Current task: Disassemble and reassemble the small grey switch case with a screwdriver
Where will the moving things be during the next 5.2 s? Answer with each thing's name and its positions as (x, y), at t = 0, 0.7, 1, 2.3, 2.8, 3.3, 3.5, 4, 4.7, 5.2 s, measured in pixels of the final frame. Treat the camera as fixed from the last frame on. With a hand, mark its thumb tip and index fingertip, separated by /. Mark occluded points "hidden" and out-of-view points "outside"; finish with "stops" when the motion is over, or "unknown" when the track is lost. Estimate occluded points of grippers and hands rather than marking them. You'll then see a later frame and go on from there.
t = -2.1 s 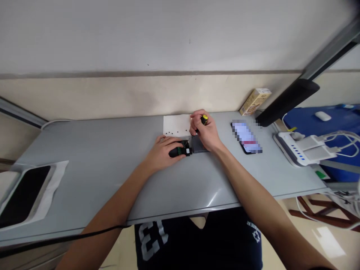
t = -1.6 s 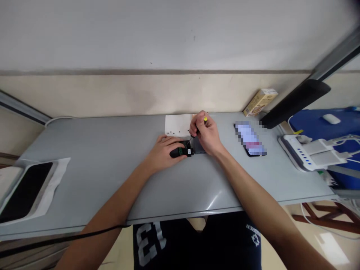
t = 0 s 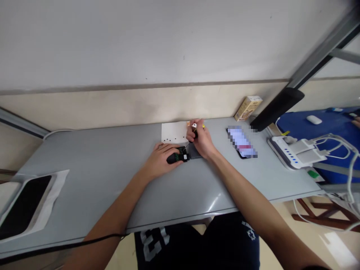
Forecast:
left hand: (182, 160)/(180, 155) (182, 160)/(181, 154) (182, 161)/(182, 155) (182, 160)/(182, 155) (181, 160)/(181, 154) (181, 160)/(181, 155) (181, 160)/(180, 155) (181, 160)/(181, 154) (180, 162)/(181, 155) (171, 149)/(174, 149)
right hand: (199, 117)/(193, 125) (198, 117)/(186, 122) (191, 122)/(198, 130) (200, 117)/(192, 125) (194, 122)/(199, 127) (193, 123)/(196, 129) (201, 118)/(189, 124) (200, 118)/(193, 126) (185, 128)/(186, 130) (195, 122)/(195, 123)

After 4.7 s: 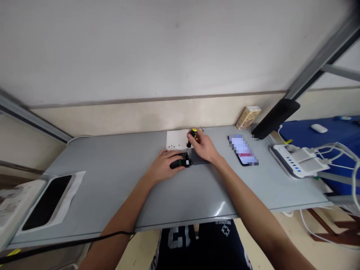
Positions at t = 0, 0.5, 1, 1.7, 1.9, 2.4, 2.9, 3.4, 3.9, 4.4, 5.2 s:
black and yellow screwdriver: (191, 139) (197, 133) (188, 137) (190, 136) (189, 137) (189, 136) (186, 141) (185, 142) (178, 145) (179, 146) (182, 144)
left hand: (183, 167)/(184, 160) (175, 155)/(178, 154) (172, 151)/(173, 150) (170, 150)/(172, 148) (170, 150)/(173, 148) (171, 150)/(172, 149) (166, 153)/(171, 154) (167, 155)/(173, 156) stops
right hand: (188, 136)/(189, 138) (196, 130)/(197, 131) (192, 131)/(191, 133) (194, 129)/(193, 133) (193, 130)/(192, 133) (194, 130)/(193, 133) (188, 135)/(188, 137) (187, 136)/(187, 137) (175, 142)/(180, 142) (178, 136)/(178, 136) (192, 129)/(180, 130)

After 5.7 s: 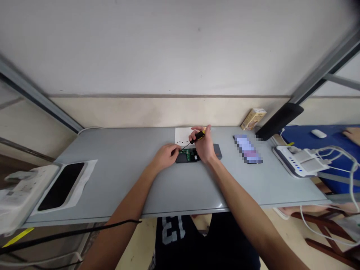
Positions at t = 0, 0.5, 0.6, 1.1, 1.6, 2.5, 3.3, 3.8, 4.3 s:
black and yellow screwdriver: (196, 138) (196, 140) (196, 138) (194, 140) (192, 139) (193, 136) (223, 154) (205, 157) (212, 134)
grey vented switch cover: (215, 151) (215, 151) (215, 151) (215, 151) (215, 151) (215, 151) (212, 153) (194, 156) (194, 155)
left hand: (177, 150)/(182, 150) (178, 149)/(182, 151) (177, 149)/(182, 150) (177, 149)/(181, 150) (177, 150)/(181, 151) (177, 150)/(181, 151) (180, 163)/(182, 146) (185, 165)/(185, 143) (189, 165)/(190, 150)
right hand: (207, 125)/(194, 131) (198, 128)/(198, 135) (207, 125)/(196, 131) (193, 130)/(198, 134) (198, 128)/(197, 132) (203, 126)/(194, 124) (219, 158)/(213, 147) (203, 164)/(196, 152) (226, 123)/(213, 132)

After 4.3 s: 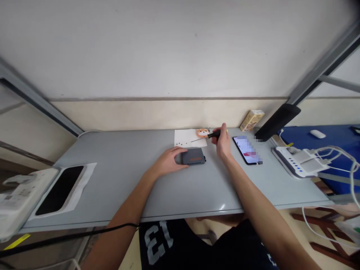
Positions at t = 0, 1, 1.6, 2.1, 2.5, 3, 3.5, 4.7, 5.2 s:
black and yellow screwdriver: (210, 136) (207, 140) (204, 143) (203, 143) (205, 142) (204, 142) (204, 143) (207, 138) (199, 141)
left hand: (188, 166)/(189, 152) (185, 158)/(183, 147) (184, 156)/(183, 152) (184, 156)/(184, 153) (184, 155)/(184, 153) (184, 156)/(184, 152) (184, 155)/(184, 153) (185, 155)/(183, 157) (184, 155)/(184, 153)
right hand: (225, 124)/(212, 134) (216, 129)/(209, 138) (212, 130)/(205, 140) (211, 131)/(205, 140) (212, 131)/(206, 140) (211, 131)/(206, 140) (211, 131)/(206, 140) (216, 129)/(210, 137) (204, 135)/(201, 140)

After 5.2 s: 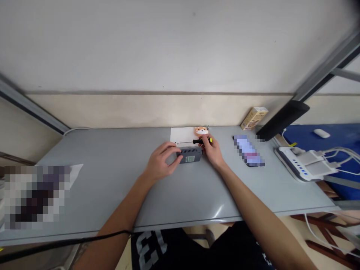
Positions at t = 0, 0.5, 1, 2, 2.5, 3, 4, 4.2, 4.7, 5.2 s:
black and yellow screwdriver: (197, 141) (203, 138) (212, 141) (210, 139) (194, 141) (199, 138) (205, 135) (208, 137) (205, 142) (204, 142)
grey vented switch cover: (190, 154) (183, 153) (189, 155) (191, 155) (190, 157) (191, 159) (192, 162) (191, 157) stops
left hand: (180, 156)/(180, 154) (173, 155)/(175, 153) (183, 155)/(187, 153) (187, 159)/(194, 156) (181, 162)/(191, 154) (178, 150)/(178, 148) (184, 163)/(185, 154) (181, 153)/(180, 158) (181, 158)/(179, 148) (182, 158)/(179, 149)
right hand: (203, 135)/(199, 139) (212, 129)/(205, 136) (221, 130)/(217, 137) (220, 128)/(212, 136) (200, 138)/(195, 140) (208, 132)/(201, 136) (216, 129)/(209, 133) (217, 131)/(212, 135) (212, 135)/(209, 138) (211, 135)/(207, 138)

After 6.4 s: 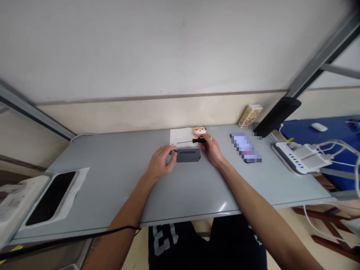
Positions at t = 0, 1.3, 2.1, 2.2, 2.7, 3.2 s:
black and yellow screwdriver: (196, 140) (207, 137) (213, 140) (213, 140) (212, 142) (214, 139)
left hand: (175, 154)/(178, 152) (172, 155)/(176, 148) (185, 155)/(189, 148) (186, 156)/(190, 149) (187, 156)/(191, 149) (182, 153)/(186, 146)
right hand: (204, 133)/(199, 138) (218, 128)/(212, 134) (221, 129)/(218, 137) (221, 129)/(217, 136) (219, 131)/(216, 137) (222, 130)/(221, 136)

